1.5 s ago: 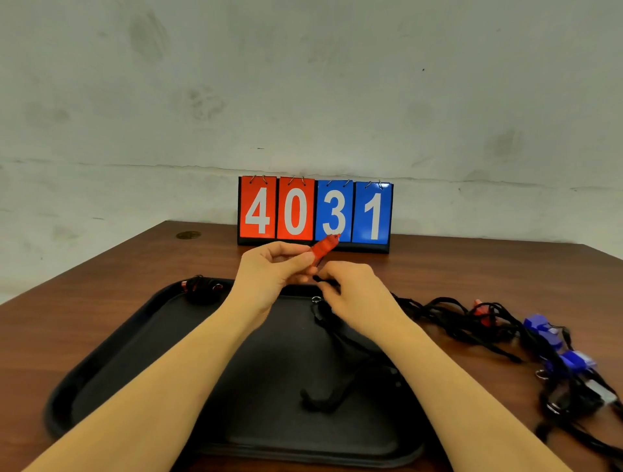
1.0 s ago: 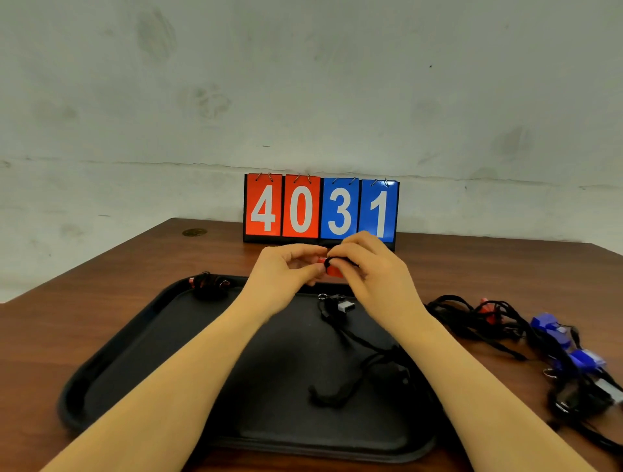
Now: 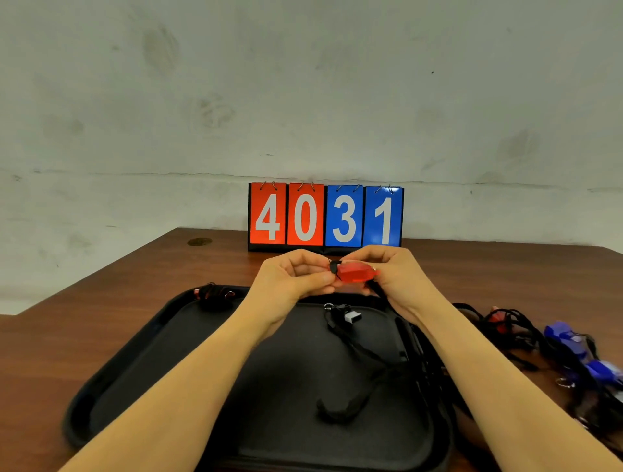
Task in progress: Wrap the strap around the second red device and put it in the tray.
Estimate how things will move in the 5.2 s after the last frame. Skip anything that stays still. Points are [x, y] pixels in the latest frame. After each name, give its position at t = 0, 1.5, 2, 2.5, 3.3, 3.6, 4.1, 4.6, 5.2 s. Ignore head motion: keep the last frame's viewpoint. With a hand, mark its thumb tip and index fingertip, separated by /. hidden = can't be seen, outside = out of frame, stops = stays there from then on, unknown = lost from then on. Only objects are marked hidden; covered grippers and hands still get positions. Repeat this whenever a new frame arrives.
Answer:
red whistle with black strap: [350, 272] [328, 271] [353, 291] [342, 249] [325, 264] [342, 273] [354, 284] [341, 254] [325, 258]
left hand: [331, 278]/[332, 265] [318, 270]/[321, 259] [336, 286]/[343, 277] [324, 261]/[327, 247] [312, 261]/[313, 252] [325, 268]/[331, 260] [336, 279]/[342, 271] [322, 261]/[327, 251] [309, 254]/[310, 246]
right hand: [343, 267]/[340, 264] [337, 268]/[334, 268] [357, 258]/[351, 257] [347, 259]/[343, 270] [341, 262]/[334, 263] [354, 253]/[345, 250] [355, 256]/[352, 253] [341, 268]/[336, 276] [340, 261]/[333, 274]

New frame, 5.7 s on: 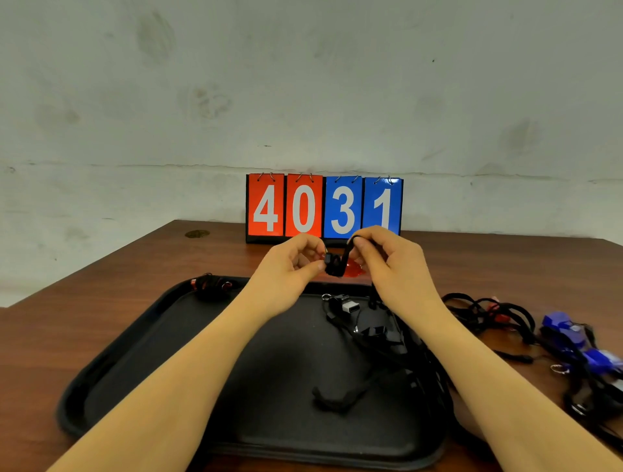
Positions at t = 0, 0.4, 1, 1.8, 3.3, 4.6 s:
red whistle with black strap: [343, 265] [351, 256] [335, 246] [309, 249] [344, 269] [307, 242]
black whistle with metal ring and strap: [375, 335] [375, 335] [375, 335] [380, 327] [371, 308] [340, 289]
left hand: [324, 260]/[329, 251] [331, 260]/[335, 248] [322, 254]/[323, 215] [312, 252]/[314, 218] [346, 275]/[345, 251] [310, 249]/[319, 237]
right hand: [357, 239]/[347, 242] [359, 235]/[357, 231] [340, 246]/[342, 269] [336, 262]/[329, 273] [349, 249]/[348, 251] [343, 267]/[342, 265]

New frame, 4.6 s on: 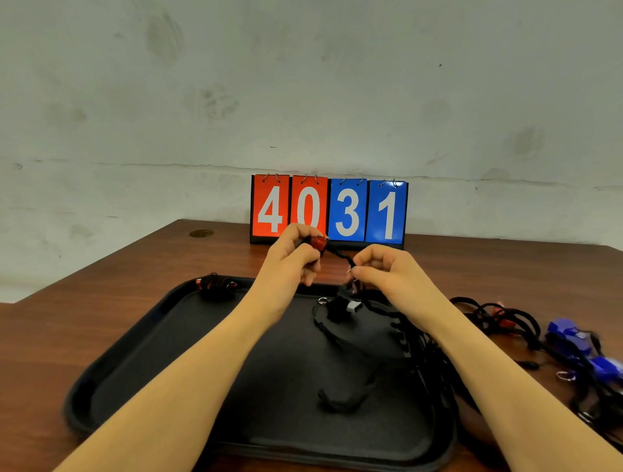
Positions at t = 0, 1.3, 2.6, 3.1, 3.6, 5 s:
red whistle with black strap: [313, 243] [303, 259] [301, 258] [312, 262] [312, 266] [319, 271]
black whistle with metal ring and strap: [349, 291] [347, 281] [354, 276] [345, 269] [340, 263] [333, 263]
left hand: [316, 250]/[326, 239] [326, 247]/[330, 252] [316, 238]/[322, 246] [331, 248]/[337, 256] [333, 250]/[332, 257] [331, 249]/[335, 243]
right hand: [349, 269]/[348, 267] [383, 239]/[375, 236] [349, 267]/[345, 273] [352, 258]/[339, 248] [335, 269]/[329, 256] [340, 271]/[346, 279]

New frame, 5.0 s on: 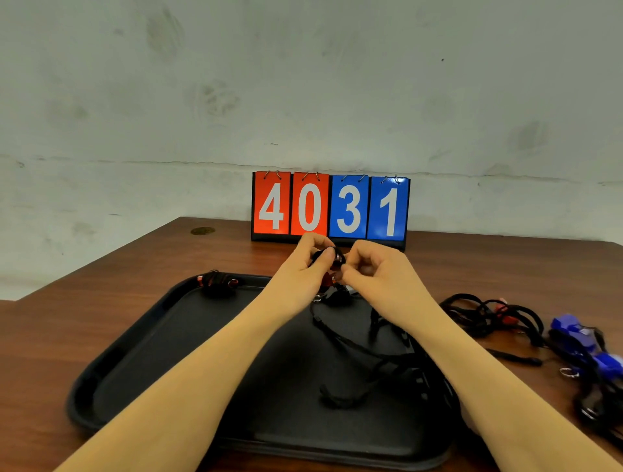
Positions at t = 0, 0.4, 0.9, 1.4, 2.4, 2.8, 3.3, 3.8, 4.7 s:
red whistle with black strap: [320, 268] [323, 269] [318, 274] [318, 280] [330, 294] [326, 290] [315, 275] [316, 271] [350, 257]
black whistle with metal ring and strap: [335, 259] [338, 259] [328, 260] [334, 268] [360, 260] [373, 244] [374, 273] [375, 304] [375, 304]
left hand: [333, 245]/[336, 240] [332, 244]/[338, 251] [317, 241]/[325, 248] [319, 250]/[328, 250] [365, 274]/[354, 277] [359, 275]/[349, 278] [327, 241]/[325, 264] [329, 237]/[329, 251] [337, 255]/[339, 233]
right hand: [341, 267]/[348, 275] [349, 265]/[349, 255] [347, 258]/[346, 252] [353, 246]/[346, 251] [383, 228]/[378, 233] [403, 220]/[395, 222] [369, 268]/[367, 277] [342, 263]/[336, 251] [362, 251]/[367, 250]

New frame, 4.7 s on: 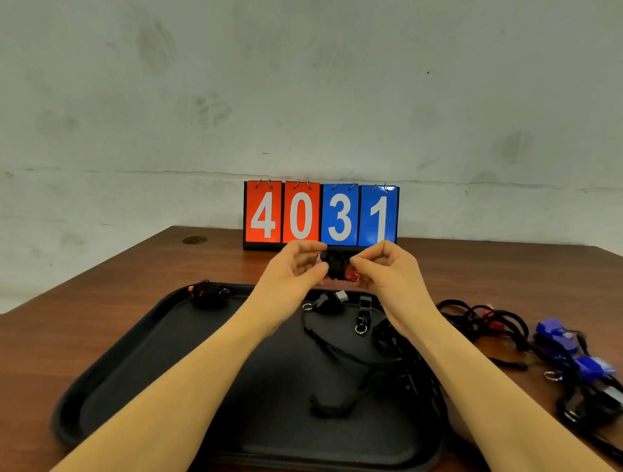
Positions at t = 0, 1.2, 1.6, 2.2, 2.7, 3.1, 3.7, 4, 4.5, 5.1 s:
red whistle with black strap: [340, 266] [332, 254] [328, 256] [327, 264] [323, 263] [323, 268] [321, 267] [326, 268] [325, 267] [331, 265]
left hand: [326, 264]/[328, 242] [325, 260]/[325, 245] [329, 268]/[318, 253] [338, 273]/[331, 253] [333, 271]/[331, 250] [332, 274]/[333, 255] [329, 261]/[330, 254] [335, 266]/[337, 255] [336, 267]/[335, 256] [341, 275]/[336, 254]
right hand: [351, 259]/[355, 259] [346, 262]/[341, 261] [343, 258]/[337, 259] [340, 260]/[342, 264] [335, 265]/[335, 257] [338, 264]/[338, 253] [337, 267]/[332, 262] [337, 268]/[340, 266] [340, 266]/[338, 265] [343, 261]/[341, 254]

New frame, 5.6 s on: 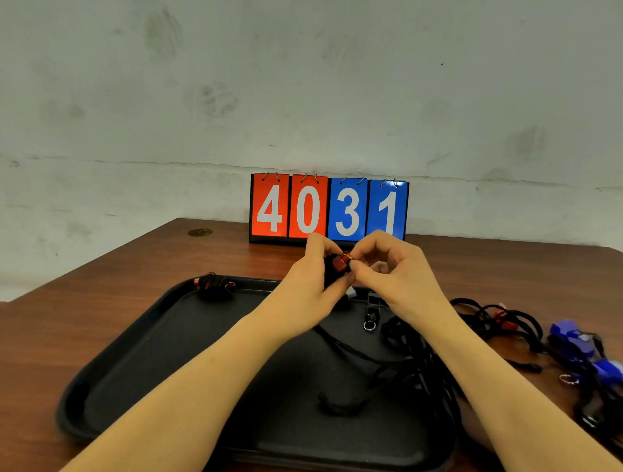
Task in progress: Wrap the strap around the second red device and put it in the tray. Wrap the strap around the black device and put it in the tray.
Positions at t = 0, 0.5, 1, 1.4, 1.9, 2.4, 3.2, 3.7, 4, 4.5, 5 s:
red whistle with black strap: [336, 265] [344, 261] [343, 260] [338, 262] [334, 250] [282, 263] [170, 323] [172, 329] stops
black whistle with grey tip and strap: [344, 300] [344, 300] [344, 300] [344, 300] [344, 300] [344, 300] [344, 300] [344, 300] [341, 298] [337, 295] [336, 266]
left hand: [355, 272]/[342, 249] [360, 270]/[354, 255] [359, 266]/[349, 248] [353, 268]/[343, 252] [341, 257]/[345, 236] [293, 269]/[294, 252] [176, 324]/[182, 303] [194, 310]/[203, 275] [274, 296]/[282, 286] [334, 301]/[329, 284] [333, 269]/[336, 255]
right hand: [349, 263]/[348, 259] [354, 260]/[356, 257] [354, 265]/[359, 257] [353, 261]/[354, 263] [355, 250]/[352, 249] [313, 261]/[303, 260] [210, 326]/[202, 326] [234, 303]/[225, 305] [326, 288]/[312, 293] [344, 296]/[335, 281] [343, 269]/[336, 244]

